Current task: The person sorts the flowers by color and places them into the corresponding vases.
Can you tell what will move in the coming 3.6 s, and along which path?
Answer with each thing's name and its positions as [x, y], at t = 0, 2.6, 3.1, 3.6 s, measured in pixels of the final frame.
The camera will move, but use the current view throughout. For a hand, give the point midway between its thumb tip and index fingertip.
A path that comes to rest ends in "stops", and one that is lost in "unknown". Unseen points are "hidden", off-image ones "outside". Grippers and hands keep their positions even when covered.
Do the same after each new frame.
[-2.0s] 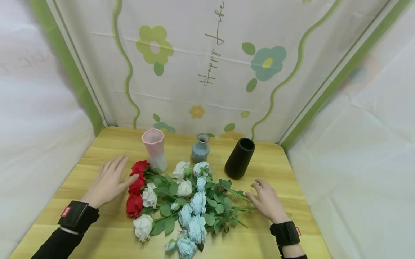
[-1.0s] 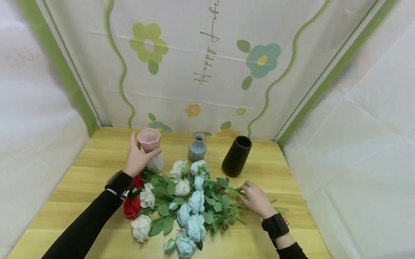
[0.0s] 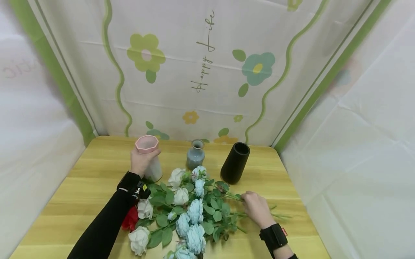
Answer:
light blue flower stem: [214, 187] hidden [272, 142] hidden

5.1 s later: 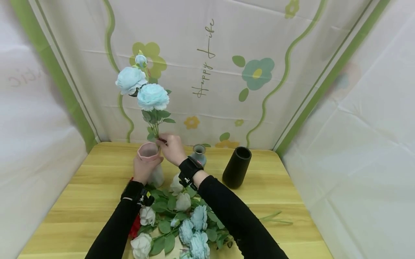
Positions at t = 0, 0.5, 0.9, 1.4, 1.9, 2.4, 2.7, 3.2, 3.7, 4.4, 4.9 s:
light blue flower stem: [152, 109] [121, 130] stops
right hand: [154, 142] [156, 144] [165, 155] [174, 172] [187, 180] [200, 182] [214, 184] [238, 191] [244, 210] [241, 221] [241, 217]

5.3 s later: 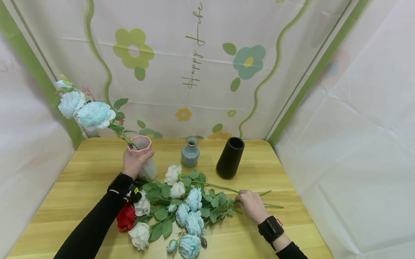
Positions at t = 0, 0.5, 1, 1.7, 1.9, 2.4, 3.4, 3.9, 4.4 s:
light blue flower stem: [206, 202] [207, 200] [208, 190] [204, 170] [206, 168] [222, 150] [244, 127] [273, 130] [278, 126]
right hand: [235, 206] [239, 205] [239, 198] [233, 183] [235, 180] [237, 172] [241, 167] [247, 161] [238, 157]

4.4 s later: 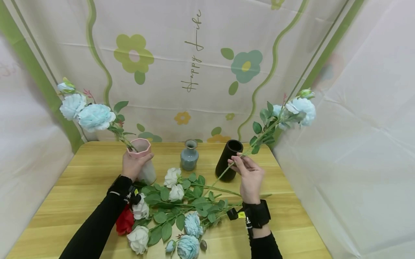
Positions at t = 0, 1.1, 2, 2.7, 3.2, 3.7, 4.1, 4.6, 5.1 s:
light blue flower stem: [274, 125] [242, 119] [236, 125] [202, 114] [188, 106] [151, 97] [136, 96] [141, 119] [149, 115]
right hand: [236, 158] [201, 135] [192, 129] [164, 133] [152, 131] [139, 128] [134, 131] [148, 147] [172, 159]

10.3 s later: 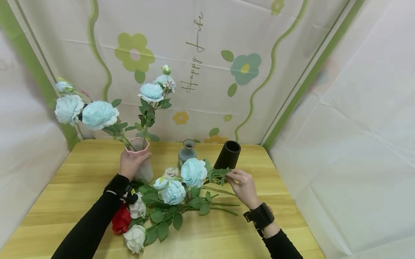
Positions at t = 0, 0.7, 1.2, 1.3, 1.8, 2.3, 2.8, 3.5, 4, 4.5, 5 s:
light blue flower stem: [201, 178] [211, 165] [228, 161] [237, 160] [269, 141] [272, 144] [270, 147] [257, 138] [241, 122] [215, 116] [216, 116]
right hand: [225, 179] [223, 173] [231, 169] [233, 170] [234, 159] [235, 154] [236, 150] [220, 138] [199, 124] [175, 127] [176, 124]

